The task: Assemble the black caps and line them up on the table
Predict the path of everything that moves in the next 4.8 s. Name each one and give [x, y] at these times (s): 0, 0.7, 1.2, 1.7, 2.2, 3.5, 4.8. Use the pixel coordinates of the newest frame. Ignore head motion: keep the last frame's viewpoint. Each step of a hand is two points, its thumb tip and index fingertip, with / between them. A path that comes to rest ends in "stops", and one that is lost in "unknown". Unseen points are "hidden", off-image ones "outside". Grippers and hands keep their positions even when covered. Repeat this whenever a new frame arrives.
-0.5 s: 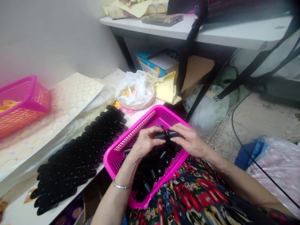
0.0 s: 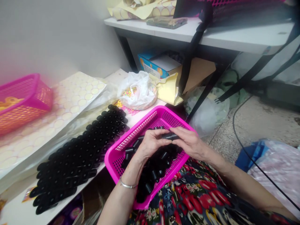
black plastic cap: [172, 136] [142, 127] hidden hidden hidden hidden hidden
left hand: [172, 142]/[171, 131] [144, 134]/[143, 125] [149, 146]/[150, 145] [148, 145]/[150, 145] [154, 149]/[156, 148] [139, 143]/[139, 142] [162, 137]/[166, 134]
right hand: [174, 141]/[168, 129] [144, 129]/[135, 120] [127, 117]/[122, 117] unknown

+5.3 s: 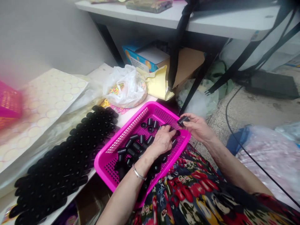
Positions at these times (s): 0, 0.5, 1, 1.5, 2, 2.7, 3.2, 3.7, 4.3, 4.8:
black plastic cap: [183, 121] [185, 120] [183, 121] [173, 128] [165, 131] [117, 112] [96, 100] hidden hidden hidden
black cap insert: hidden hidden [166, 127] [161, 131] [155, 133] hidden hidden hidden hidden hidden
left hand: [170, 139]/[176, 134] [172, 135]/[177, 132] [168, 125]/[167, 121] [160, 131]/[158, 126] [159, 133]/[159, 128] [128, 140]/[119, 132] [133, 143]/[133, 142] [133, 142]/[134, 141] [135, 142]/[137, 141] [136, 143]/[137, 142]
right hand: [183, 124]/[183, 117] [185, 123]/[185, 116] [182, 127]/[183, 117] [172, 133]/[169, 124] [167, 135]/[162, 127] [117, 118]/[110, 114] [102, 103]/[96, 104] [102, 105]/[102, 105] [100, 106]/[101, 102] [100, 103]/[101, 101]

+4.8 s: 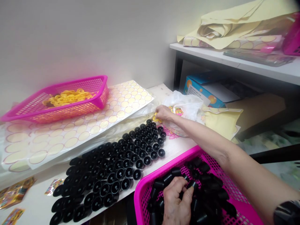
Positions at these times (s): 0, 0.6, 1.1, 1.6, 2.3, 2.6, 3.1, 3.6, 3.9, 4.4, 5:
black plastic cap: hidden hidden hidden hidden hidden hidden [246, 200] [272, 206] [273, 199] [287, 207] [291, 212]
black cap piece: hidden hidden hidden hidden hidden hidden hidden [223, 183] [236, 196] hidden hidden
yellow plastic rings: [156, 117] [166, 114] [174, 111] stops
left hand: [190, 188]/[192, 188] [191, 190]/[194, 189] [191, 190]/[193, 189] [191, 189]/[194, 189] [194, 209]/[192, 204] [197, 219]/[193, 212] [213, 197]/[214, 196] [233, 197]/[229, 184] [253, 215]/[242, 194] [232, 215]/[234, 214] outside/[253, 198]
right hand: [157, 117]/[156, 115] [156, 102]/[161, 108] [152, 116]/[154, 119] [158, 122]/[153, 122] [233, 172]/[230, 172] [234, 185]/[232, 187] [254, 214]/[243, 200] [276, 224]/[264, 195] [285, 211]/[267, 184] [290, 213]/[287, 200] [299, 223]/[287, 197]

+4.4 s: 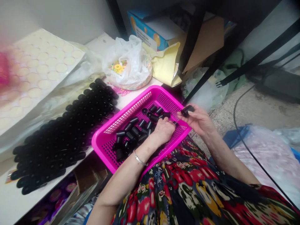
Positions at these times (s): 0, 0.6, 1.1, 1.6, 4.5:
black plastic cap: [187, 111] [180, 110] [175, 110] [170, 113] [97, 80]
black cap insert: hidden [166, 120] [160, 118] [160, 120] hidden
left hand: [168, 131]/[171, 130] [171, 125]/[167, 113] [166, 124]/[162, 114] [168, 126]/[166, 117] [96, 82]/[99, 80]
right hand: [187, 112]/[190, 107] [181, 113]/[182, 103] [173, 115]/[175, 104] [170, 118]/[171, 106] [108, 86]/[108, 89]

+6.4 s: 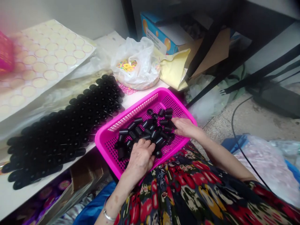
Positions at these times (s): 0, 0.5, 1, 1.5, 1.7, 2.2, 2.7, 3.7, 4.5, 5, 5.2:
black cap insert: hidden hidden hidden hidden [150, 152] [162, 138] [162, 137] [149, 136] [154, 139] hidden hidden
black plastic cap: hidden hidden hidden hidden hidden hidden hidden [169, 133] [164, 135] [155, 136] [149, 137]
left hand: [153, 156]/[155, 150] [152, 142]/[149, 139] [150, 143]/[147, 140] [150, 150]/[149, 147] [155, 150]/[154, 146] [162, 139]/[161, 133] [158, 138]/[160, 132] [146, 136]/[148, 131] [151, 139]/[150, 133] [154, 139]/[151, 132] [146, 136]/[146, 133]
right hand: [176, 129]/[173, 125] [173, 120]/[171, 118] [173, 123]/[169, 121] [179, 130]/[175, 129] [174, 132]/[172, 130] [170, 142]/[164, 130] [167, 143]/[163, 140] [174, 135]/[166, 133] [169, 136]/[165, 136] [161, 141]/[153, 136] [156, 143]/[147, 132]

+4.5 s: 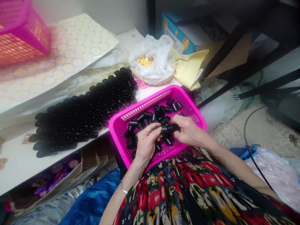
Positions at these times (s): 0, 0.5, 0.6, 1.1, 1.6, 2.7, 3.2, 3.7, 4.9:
black plastic cap: [174, 128] [164, 128] [160, 128] [139, 92] hidden hidden hidden hidden hidden
black plastic cap: hidden hidden hidden hidden hidden hidden hidden [176, 126] [191, 119]
left hand: [161, 129]/[160, 125] [164, 131]/[161, 124] [157, 125]/[157, 124] [151, 129]/[151, 127] [157, 137]/[156, 134] [165, 136]/[163, 134] [166, 137]/[164, 135] [166, 137]/[166, 136] [178, 134]/[174, 122]
right hand: [178, 131]/[174, 129] [170, 133]/[163, 128] [165, 135]/[158, 123] [144, 94]/[140, 94] unknown

